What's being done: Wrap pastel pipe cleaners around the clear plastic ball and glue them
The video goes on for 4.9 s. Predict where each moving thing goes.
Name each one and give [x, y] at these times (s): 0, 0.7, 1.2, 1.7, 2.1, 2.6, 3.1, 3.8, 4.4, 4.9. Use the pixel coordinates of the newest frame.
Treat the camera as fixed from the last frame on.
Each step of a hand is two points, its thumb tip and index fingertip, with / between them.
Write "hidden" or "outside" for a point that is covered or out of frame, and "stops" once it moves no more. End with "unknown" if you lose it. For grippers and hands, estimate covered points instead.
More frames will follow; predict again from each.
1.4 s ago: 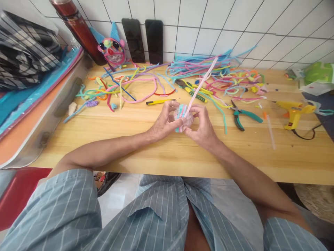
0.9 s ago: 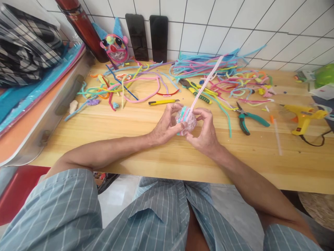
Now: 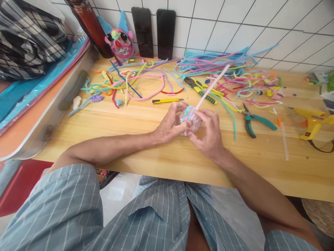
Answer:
left hand: [194, 123]/[186, 110] [192, 120]/[185, 110] [188, 118]/[187, 111] [192, 123]/[187, 111] [193, 126]/[191, 113] [194, 128]/[193, 113] [193, 129]/[193, 114] [193, 130]/[194, 115] [193, 131]/[192, 115] [188, 122]/[191, 111]
right hand: [188, 131]/[192, 111] [188, 131]/[188, 113] [187, 132]/[190, 112] [189, 130]/[192, 114] [203, 119]/[200, 109] [199, 122]/[200, 119] [198, 123]/[198, 120] [194, 126]/[197, 122] [197, 124]/[194, 121] [193, 125]/[193, 118]

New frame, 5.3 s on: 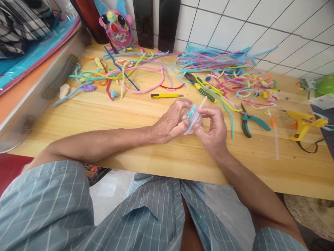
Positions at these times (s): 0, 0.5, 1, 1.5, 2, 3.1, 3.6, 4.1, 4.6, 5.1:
clear plastic ball wrapped with pastel pipe cleaners: [192, 119] [192, 120] [192, 120] [193, 117] [192, 119] [192, 114] [190, 114] [192, 116] [199, 111] [197, 110]
left hand: [189, 125]/[192, 108] [189, 128]/[194, 110] [190, 132]/[193, 110] [190, 127]/[190, 105] [191, 123]/[191, 106] [189, 120]/[189, 102] [190, 121]/[190, 102] [191, 124]/[193, 103] [197, 119]/[201, 101] [197, 118]/[200, 100]

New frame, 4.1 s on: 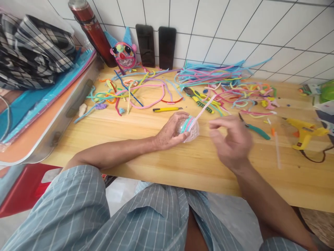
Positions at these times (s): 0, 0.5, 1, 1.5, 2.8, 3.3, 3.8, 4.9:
clear plastic ball wrapped with pastel pipe cleaners: [188, 129] [195, 125] [193, 124] [192, 124] [194, 124] [194, 124] stops
yellow hot glue gun: [306, 130] [306, 130] [306, 130] [306, 130] [306, 130] [306, 130] [304, 127] [227, 128]
left hand: [188, 136]/[189, 118] [194, 132]/[196, 116] [193, 131]/[195, 115] [194, 132]/[195, 114] [191, 132]/[197, 114] [190, 130]/[194, 112] [189, 125]/[191, 110] [191, 125]/[191, 109]
right hand: [202, 131]/[200, 123] [200, 130]/[195, 121] [192, 134]/[196, 119] [191, 134]/[195, 121] [189, 133]/[192, 120] unknown

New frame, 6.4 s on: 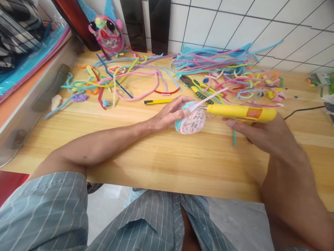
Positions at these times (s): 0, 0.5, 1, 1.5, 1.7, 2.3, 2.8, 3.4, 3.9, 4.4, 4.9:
right hand: [225, 122]/[226, 121] [223, 114]/[224, 112] [224, 114]/[230, 112] [224, 114]/[227, 112] [225, 113]/[227, 113] [224, 112]/[223, 110] [225, 114]/[217, 105] [225, 113]/[217, 104] [225, 113]/[218, 104] [225, 114]/[215, 103] [225, 113]/[222, 111]

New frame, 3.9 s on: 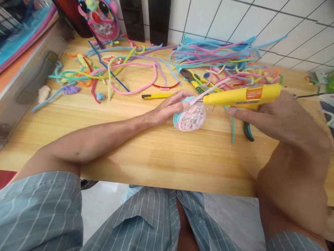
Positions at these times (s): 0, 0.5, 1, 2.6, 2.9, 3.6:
right hand: [226, 109]/[219, 100] [226, 110]/[217, 98] [227, 109]/[223, 107] unknown

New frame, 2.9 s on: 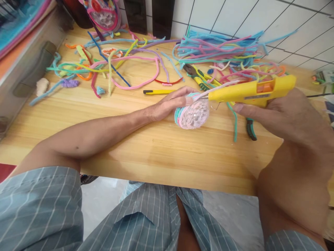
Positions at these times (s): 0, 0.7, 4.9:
right hand: [232, 106]/[231, 103] [232, 106]/[237, 110] unknown

